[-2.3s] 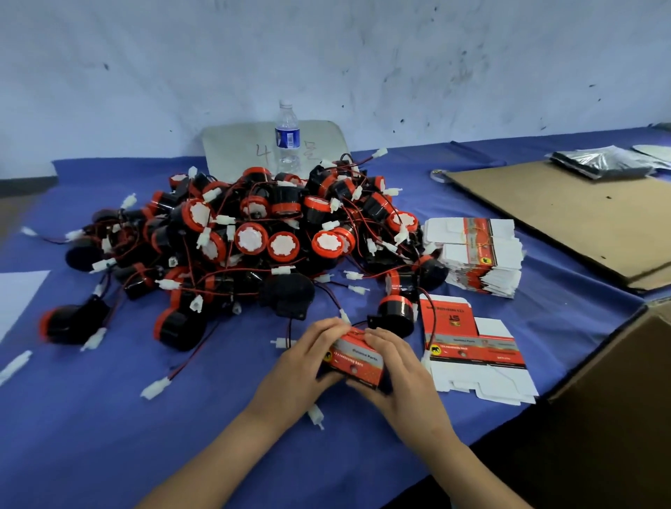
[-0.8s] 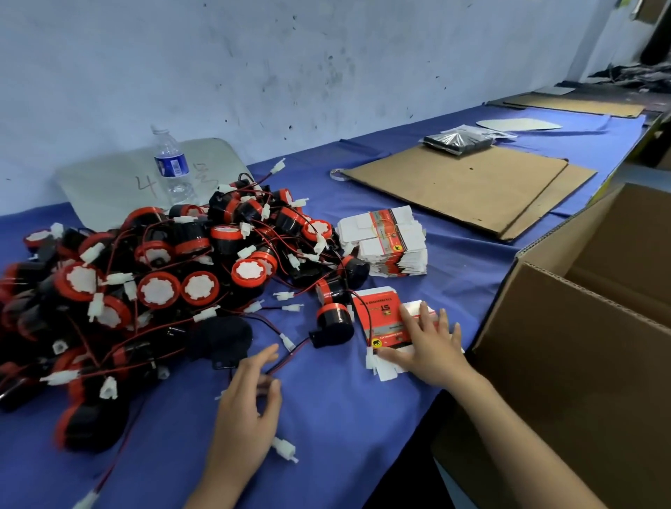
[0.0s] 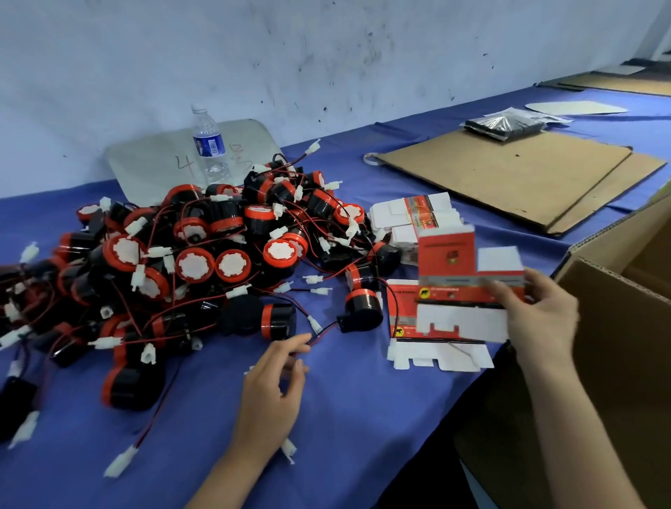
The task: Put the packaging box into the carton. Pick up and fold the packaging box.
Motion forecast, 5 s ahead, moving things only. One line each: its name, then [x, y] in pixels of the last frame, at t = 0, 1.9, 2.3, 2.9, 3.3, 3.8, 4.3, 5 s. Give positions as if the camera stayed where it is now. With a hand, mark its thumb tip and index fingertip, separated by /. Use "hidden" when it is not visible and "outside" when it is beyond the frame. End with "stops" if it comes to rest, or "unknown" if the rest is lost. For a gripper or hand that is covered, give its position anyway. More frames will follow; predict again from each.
red and white packaging box: [468, 285] [308, 378] [280, 379] [339, 344] [336, 367] [329, 368] [323, 382] [323, 394]
left hand: [298, 362]/[314, 338] [300, 392]/[263, 319] [258, 370]/[296, 354] [297, 346]/[282, 316] [315, 354]/[298, 297] [297, 369]/[297, 301] [292, 346]/[303, 298] [318, 363]/[327, 359]

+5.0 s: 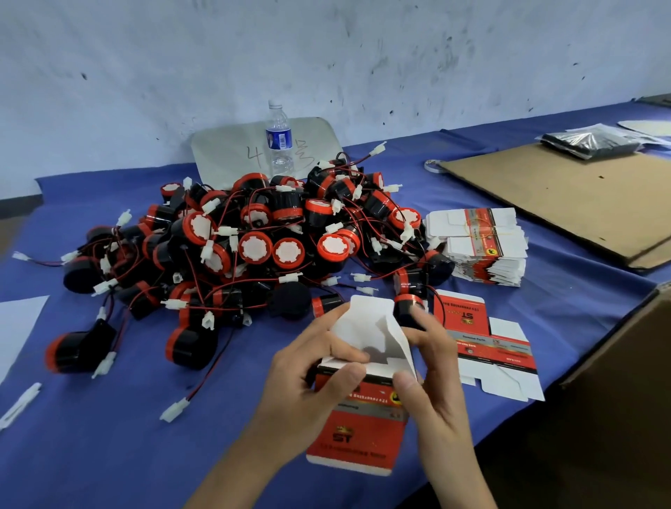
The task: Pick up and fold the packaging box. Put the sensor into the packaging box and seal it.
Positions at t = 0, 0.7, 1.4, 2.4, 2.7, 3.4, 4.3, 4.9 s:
red and white packaging box: [363, 386] [362, 426] [348, 417] [275, 401] [279, 394] [326, 328] [332, 347] [335, 342]
black and red wired sensor: [327, 305] [327, 305] [327, 305] [320, 295] [336, 280] [325, 325] [336, 360] [321, 357]
left hand: [367, 353]/[372, 353] [384, 408]/[372, 328] [353, 455]/[361, 317] [265, 446]/[275, 417] [292, 428]/[292, 414] [348, 365]/[347, 365] [360, 387]/[323, 333] [357, 370]/[319, 338]
right hand: [391, 371]/[392, 321] [367, 396]/[360, 353] [369, 361]/[345, 334] [317, 287]/[329, 282] [353, 291]/[346, 296] [356, 317]/[336, 322] [368, 350]/[358, 342] [390, 350]/[360, 331]

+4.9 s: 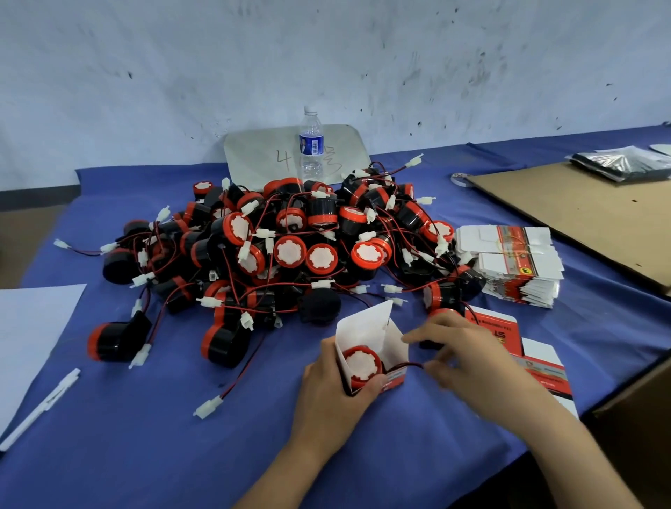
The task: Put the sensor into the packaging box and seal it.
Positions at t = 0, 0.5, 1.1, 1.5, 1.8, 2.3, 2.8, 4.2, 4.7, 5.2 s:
red and white packaging box: [371, 352] [374, 354] [374, 354] [370, 353] [373, 353] [373, 349] [375, 349] [381, 371] stops
black and red wired sensor: [362, 366] [364, 364] [366, 364] [368, 364] [370, 364] [370, 364] [375, 363] hidden hidden hidden
left hand: [395, 382]/[354, 346] [391, 381]/[358, 344] [382, 372]/[356, 343] [383, 373]/[358, 342] [390, 378]/[359, 331] [378, 384]/[373, 351] [374, 389]/[374, 359] [365, 372]/[344, 364] [357, 371]/[366, 362] [357, 387]/[362, 364]
right hand: [427, 364]/[396, 342] [442, 394]/[434, 374] [410, 349]/[400, 335] [390, 357]/[398, 343] [415, 399]/[397, 365] [379, 362]/[371, 344] [395, 373]/[389, 347] [377, 375]/[365, 349] [377, 379]/[364, 349] [384, 390]/[364, 357]

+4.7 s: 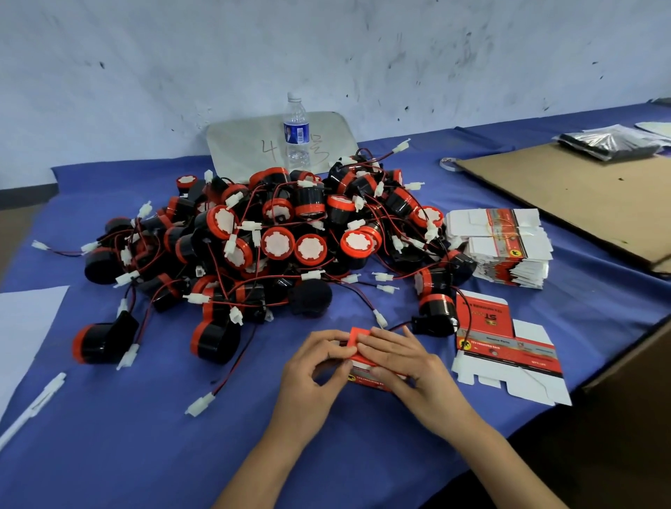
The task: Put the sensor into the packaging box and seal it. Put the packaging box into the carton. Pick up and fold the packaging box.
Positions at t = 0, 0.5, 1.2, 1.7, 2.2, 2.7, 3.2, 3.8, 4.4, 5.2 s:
red and white packaging box: [375, 359] [377, 359] [495, 297] hidden hidden hidden hidden hidden hidden hidden
red and white packaging box: [506, 348] [506, 348] [506, 348] [506, 348] [496, 344] [524, 349] [445, 330] [460, 361] [414, 361] [405, 337]
left hand: [350, 360]/[358, 351] [350, 376]/[355, 354] [386, 333]/[367, 298] [350, 318]/[365, 310] [352, 320]/[367, 313] [356, 326]/[370, 317] [400, 361]/[375, 299] [411, 418]/[450, 365] [374, 335]/[366, 297] [394, 342]/[411, 337]
right hand: [370, 368]/[356, 338] [378, 378]/[357, 346] [494, 293]/[521, 272] outside [463, 354]/[499, 306] [548, 314]/[556, 319] [489, 305]/[488, 315] [483, 298]/[446, 303] [430, 320]/[429, 311] [381, 367]/[427, 308]

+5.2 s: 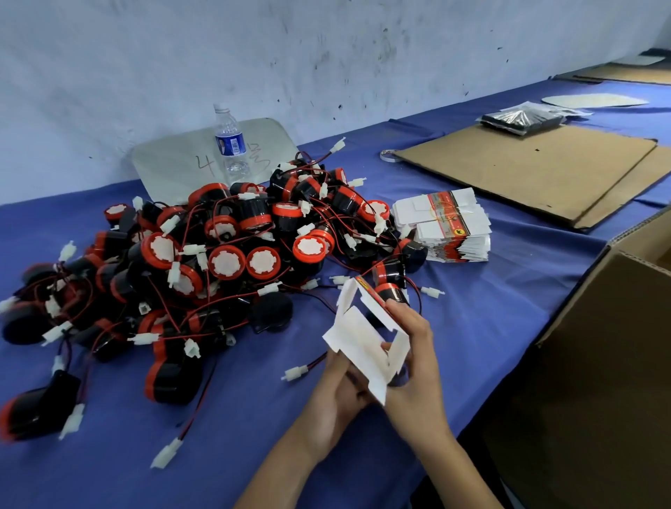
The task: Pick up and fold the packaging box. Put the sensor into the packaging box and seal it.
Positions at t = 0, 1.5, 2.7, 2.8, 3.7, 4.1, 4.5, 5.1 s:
red and white packaging box: [367, 336] [326, 354] [349, 404] [353, 409] [313, 342] [311, 333] [319, 334] [345, 327]
black and red wired sensor: [391, 297] [391, 297] [391, 297] [391, 297] [390, 302] [395, 301] [416, 330] [411, 315]
left hand: [359, 342]/[377, 332] [318, 334]/[324, 299] [344, 349]/[339, 339] [351, 354]/[347, 341] [287, 329]/[311, 317] [294, 323]/[317, 318] [317, 332]/[333, 321] [340, 340]/[347, 319]
right hand: [351, 369]/[384, 302] [344, 384]/[343, 331] [353, 349]/[358, 339] [358, 361]/[351, 334] [380, 308]/[381, 277] [361, 307]/[391, 279] [374, 335]/[415, 304] [396, 338]/[408, 288]

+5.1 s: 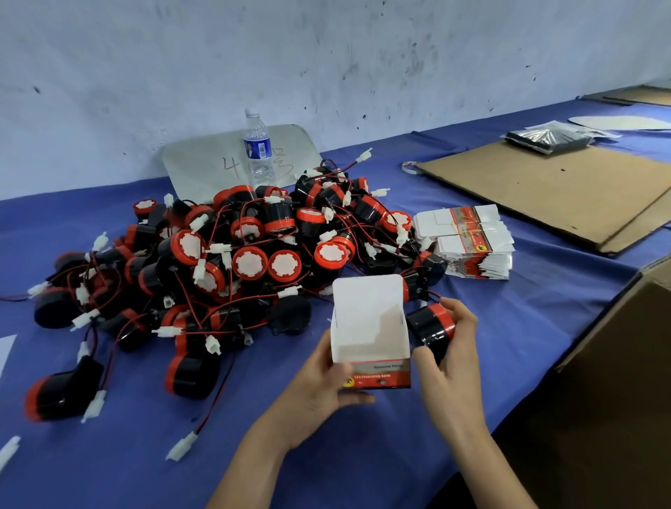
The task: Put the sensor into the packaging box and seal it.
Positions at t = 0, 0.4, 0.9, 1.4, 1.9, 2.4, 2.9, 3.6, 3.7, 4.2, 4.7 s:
red and white packaging box: [369, 336] [344, 317] [354, 332] [357, 337] [362, 339] [358, 339] [361, 340] [363, 340] [363, 340] [366, 331] [359, 325]
black and red wired sensor: [432, 329] [484, 297] [368, 317] [354, 349] [352, 351] [354, 352] [353, 352] [360, 352] [359, 351] [366, 344] [362, 337]
left hand: [361, 348]/[366, 328] [350, 357]/[331, 318] [370, 371]/[346, 333] [371, 375]/[346, 330] [372, 373]/[344, 329] [370, 373]/[345, 328] [372, 372]/[344, 325] [374, 372]/[347, 323] [378, 368]/[336, 308] [365, 363]/[341, 325] [355, 375]/[364, 352]
right hand: [416, 351]/[431, 301] [462, 301]/[488, 273] [354, 338]/[372, 311] [348, 346]/[352, 319] [441, 290]/[449, 283] [385, 332]/[378, 320] [402, 334]/[410, 306] [391, 336]/[383, 331] [399, 337]/[389, 337] [375, 342]/[372, 338] [375, 357]/[374, 341]

